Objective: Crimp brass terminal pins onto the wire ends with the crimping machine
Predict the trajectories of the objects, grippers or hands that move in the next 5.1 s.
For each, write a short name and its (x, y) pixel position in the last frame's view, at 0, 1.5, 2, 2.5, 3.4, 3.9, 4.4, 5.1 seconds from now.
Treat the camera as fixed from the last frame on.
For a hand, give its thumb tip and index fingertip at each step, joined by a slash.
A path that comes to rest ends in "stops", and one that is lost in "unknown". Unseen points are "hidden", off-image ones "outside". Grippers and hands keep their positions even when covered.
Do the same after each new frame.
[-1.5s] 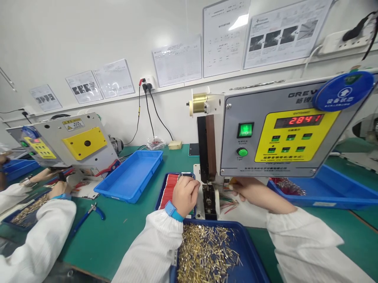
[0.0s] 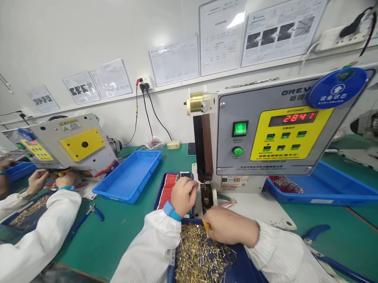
left hand: (195, 186)/(198, 186) (168, 183)/(170, 186) (168, 184)/(170, 186) (176, 182)/(179, 183) (185, 190)/(186, 193) (184, 187)/(186, 189) (183, 184)/(186, 187) (183, 183)/(185, 185)
right hand: (215, 232)/(214, 234) (211, 233)/(211, 234) (209, 235)/(205, 233) (211, 212)/(208, 207) (209, 187)/(212, 188) (209, 186)/(212, 188) (223, 221)/(221, 219) (215, 213)/(214, 214)

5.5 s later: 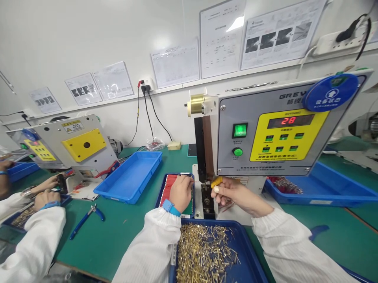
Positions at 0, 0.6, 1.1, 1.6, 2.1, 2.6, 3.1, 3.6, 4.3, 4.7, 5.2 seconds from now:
short colored wire bunch: (193, 182) (196, 182) (199, 183) stops

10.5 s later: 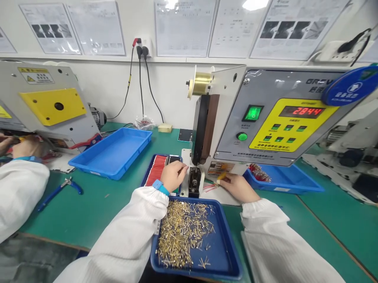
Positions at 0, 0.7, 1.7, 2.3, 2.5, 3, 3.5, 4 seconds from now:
right hand: (219, 178)/(223, 181) (196, 211)/(199, 214) (203, 202)/(206, 208) (201, 216)/(204, 218) (201, 214)/(206, 217) (200, 212)/(203, 216) (203, 207)/(203, 209) (199, 207)/(203, 210)

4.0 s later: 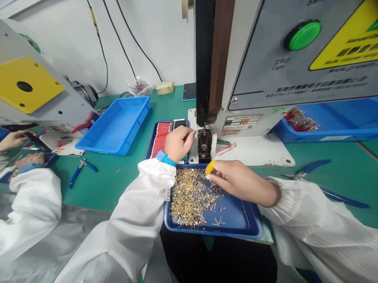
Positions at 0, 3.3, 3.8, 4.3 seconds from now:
left hand: (194, 131)/(193, 133) (185, 130)/(187, 135) (183, 132)/(186, 136) (186, 132)/(187, 136)

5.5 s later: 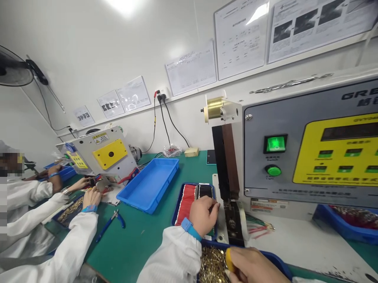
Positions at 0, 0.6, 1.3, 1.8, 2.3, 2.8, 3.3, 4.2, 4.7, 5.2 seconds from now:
left hand: (217, 202)/(218, 206) (209, 204)/(216, 195) (211, 199)/(215, 205) (214, 198)/(216, 207) (215, 200)/(217, 206) (215, 200)/(217, 206) (215, 199)/(217, 206) (213, 200)/(218, 204) (210, 205)/(217, 204) (212, 198)/(216, 203)
right hand: (234, 265)/(238, 275) (227, 267)/(231, 273) (227, 268)/(243, 276) (227, 268)/(244, 276) (227, 267)/(244, 275) stops

